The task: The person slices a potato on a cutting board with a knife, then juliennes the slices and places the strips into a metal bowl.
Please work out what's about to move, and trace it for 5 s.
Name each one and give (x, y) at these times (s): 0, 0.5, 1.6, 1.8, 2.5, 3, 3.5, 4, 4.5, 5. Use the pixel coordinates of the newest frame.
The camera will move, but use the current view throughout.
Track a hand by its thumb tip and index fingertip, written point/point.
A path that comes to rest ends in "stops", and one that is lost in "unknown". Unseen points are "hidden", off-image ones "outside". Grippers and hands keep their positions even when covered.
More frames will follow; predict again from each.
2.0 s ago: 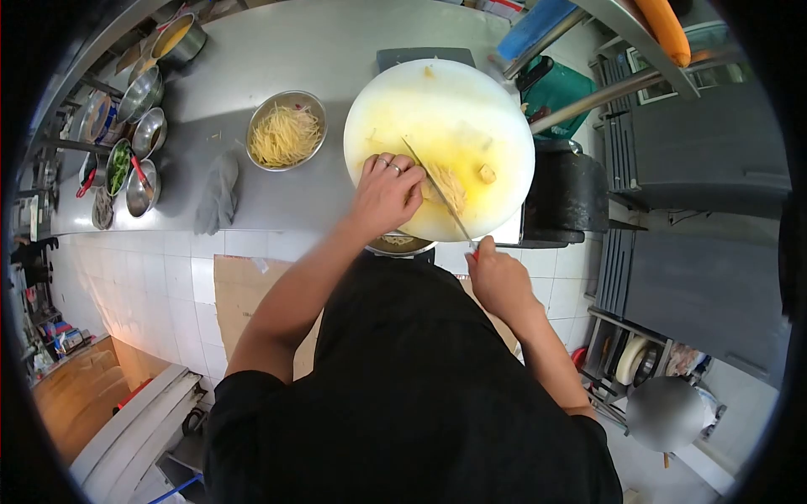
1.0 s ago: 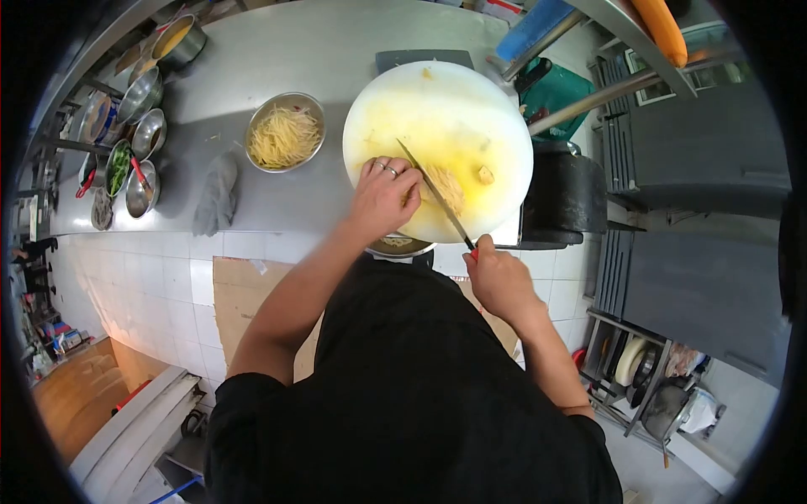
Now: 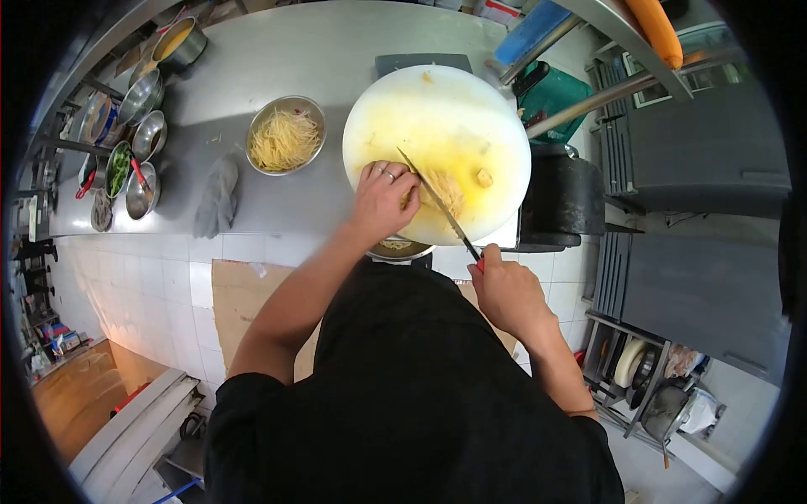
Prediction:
red-handled chef's knife: (444, 209) (434, 202) (438, 207) (435, 202) (438, 209) (430, 201) (428, 201) (428, 205) (434, 211) (426, 202)
left hand: (413, 188)/(415, 183) (405, 192)/(410, 186) (407, 191)/(411, 185) (405, 191)/(409, 185) (407, 190)/(410, 184) (406, 190)/(409, 184) (393, 188)/(395, 181) (394, 195)/(401, 187) stops
right hand: (472, 266)/(489, 264) (461, 258)/(478, 255) (467, 268)/(486, 266) (464, 262)/(481, 259) (468, 268)/(486, 266) (459, 259)/(477, 257) (454, 259)/(470, 257) (457, 264)/(475, 260) (463, 264)/(482, 261) (454, 257)/(471, 254)

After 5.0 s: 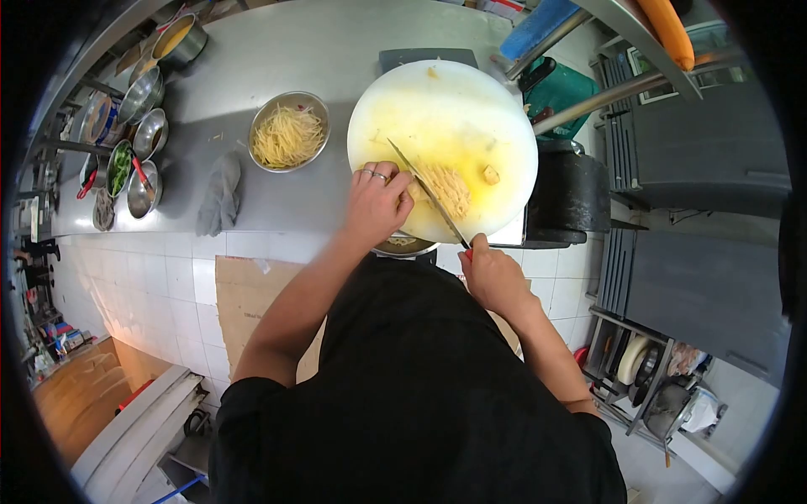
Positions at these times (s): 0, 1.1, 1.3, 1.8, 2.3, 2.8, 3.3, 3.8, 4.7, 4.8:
left hand: (402, 193)/(406, 182) (416, 170)/(409, 166) (397, 180)/(395, 171) (406, 190)/(404, 185) stops

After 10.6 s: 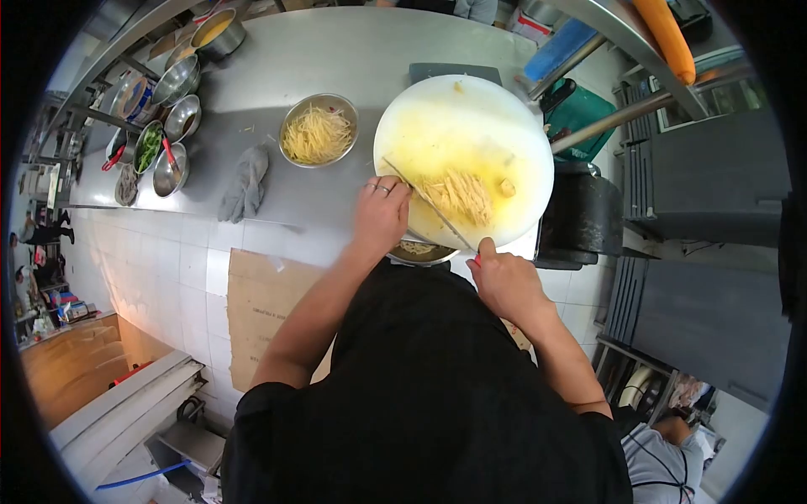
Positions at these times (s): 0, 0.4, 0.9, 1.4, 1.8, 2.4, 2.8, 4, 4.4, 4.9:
red-handled chef's knife: (436, 212) (440, 214) (434, 212) (431, 210) (438, 210) (505, 251) (525, 246) (384, 185) (402, 191) (443, 197)
pile of potato slices and strips: (458, 198) (457, 197) (457, 196) (457, 196) (459, 197) (443, 189) (452, 195) (330, 132) (324, 130) hidden
left hand: (407, 195)/(407, 192) (406, 195)/(408, 191) (404, 198)/(405, 193) (405, 197)/(405, 193) (411, 200)/(410, 186) (492, 253)/(496, 199) (413, 168)/(387, 141) (358, 120)/(351, 111) (350, 116)/(330, 106) (374, 96)/(361, 80)
right hand: (472, 265)/(490, 260) (476, 267)/(493, 261) (470, 263)/(487, 259) (464, 262)/(480, 258) (468, 258)/(482, 259) (525, 303)/(541, 296) (539, 305)/(551, 287) (387, 208)/(387, 205) (417, 232)/(420, 231) (462, 240)/(455, 239)

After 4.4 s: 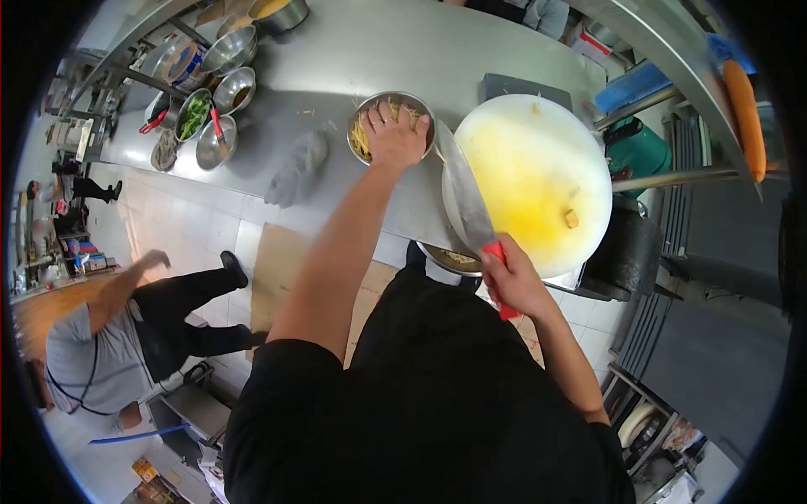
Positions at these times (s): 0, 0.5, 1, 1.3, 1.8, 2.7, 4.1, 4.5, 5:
red-handled chef's knife: (473, 212) (512, 226) (475, 203) (497, 246) (624, 277) (567, 276) (559, 263) (549, 250) (566, 253)
small peeled potato chunk: (571, 219) (571, 219) (571, 219) (571, 219) (565, 202) (535, 227) stops
left hand: (422, 118)/(399, 103) (459, 108)/(445, 87) (378, 124)/(362, 109) (551, 212)/(573, 177) (567, 211)/(572, 197) (536, 232)/(540, 229) stops
right hand: (483, 256)/(484, 254) (523, 271)/(515, 268) (484, 237)/(479, 231) (510, 281)/(505, 284) (612, 317)/(617, 311) (575, 332)/(582, 330) (567, 321)/(575, 318) (556, 307)/(564, 305) (571, 313)/(578, 314)

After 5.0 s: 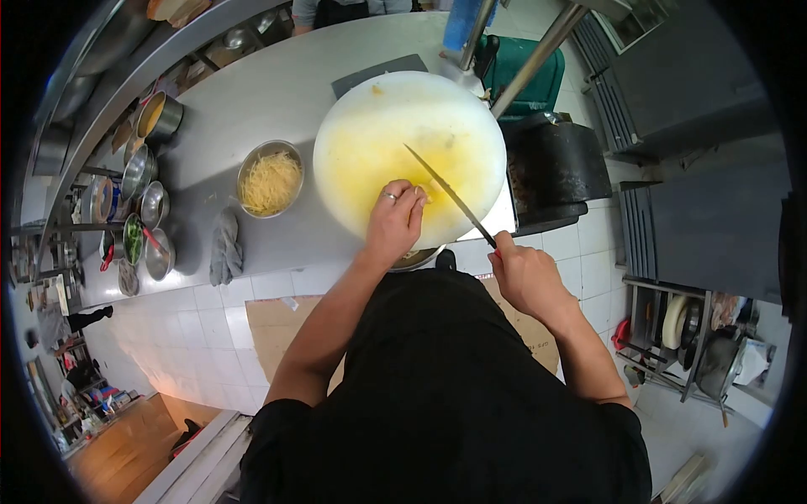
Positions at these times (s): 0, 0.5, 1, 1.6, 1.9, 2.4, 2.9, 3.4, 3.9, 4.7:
red-handled chef's knife: (458, 202) (447, 208) (443, 209) (451, 215) (444, 209) stops

